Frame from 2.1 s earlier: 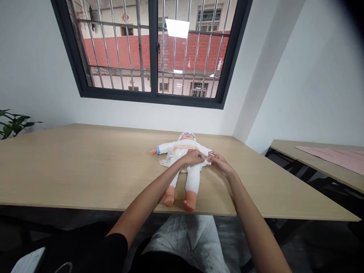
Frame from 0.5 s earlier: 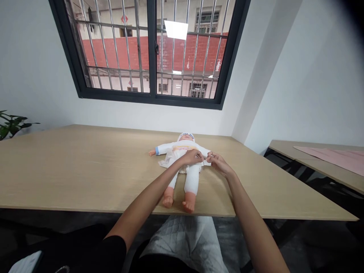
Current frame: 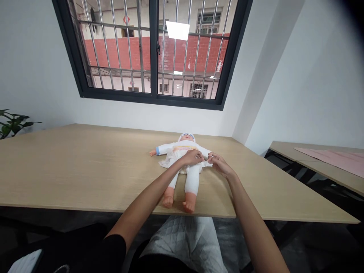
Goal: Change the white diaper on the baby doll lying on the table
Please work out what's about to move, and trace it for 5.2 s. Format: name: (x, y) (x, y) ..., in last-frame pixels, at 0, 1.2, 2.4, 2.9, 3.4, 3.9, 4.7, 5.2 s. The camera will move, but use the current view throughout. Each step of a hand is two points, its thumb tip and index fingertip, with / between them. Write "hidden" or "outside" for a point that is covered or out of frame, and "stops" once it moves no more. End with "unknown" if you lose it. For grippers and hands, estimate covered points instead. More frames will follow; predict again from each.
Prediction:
left hand: (204, 159)/(205, 161) (210, 160)/(206, 159) (215, 178)/(213, 168) (215, 183)/(210, 168) unknown
right hand: (209, 161)/(210, 157) (211, 159)/(213, 158) (205, 153)/(208, 152) (200, 151)/(202, 146) (197, 150)/(199, 144) (205, 147)/(205, 147) (209, 149)/(207, 152) (210, 150)/(208, 153)

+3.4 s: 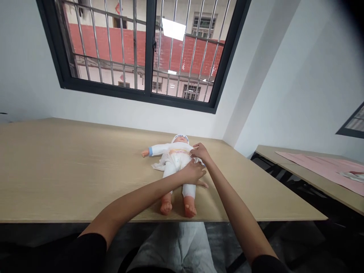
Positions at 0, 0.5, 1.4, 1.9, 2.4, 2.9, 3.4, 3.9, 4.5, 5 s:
right hand: (191, 153)/(194, 147) (199, 150)/(200, 150) (203, 152)/(201, 155) (204, 152)/(202, 155) (204, 151)/(202, 155) (155, 167)/(159, 157) (171, 151)/(174, 150) (162, 159)/(167, 157) (171, 154)/(173, 149) (167, 158)/(174, 147)

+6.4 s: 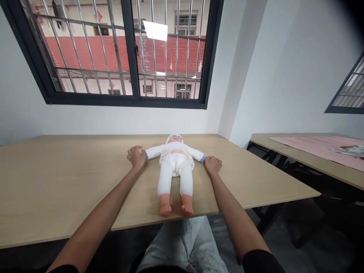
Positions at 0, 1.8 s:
left hand: (143, 151)/(143, 149) (142, 151)/(139, 157)

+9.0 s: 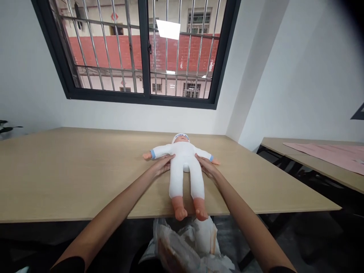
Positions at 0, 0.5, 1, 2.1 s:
right hand: (196, 155)/(192, 159) (196, 154)/(190, 157) (198, 151)/(198, 146) (189, 157)/(191, 148)

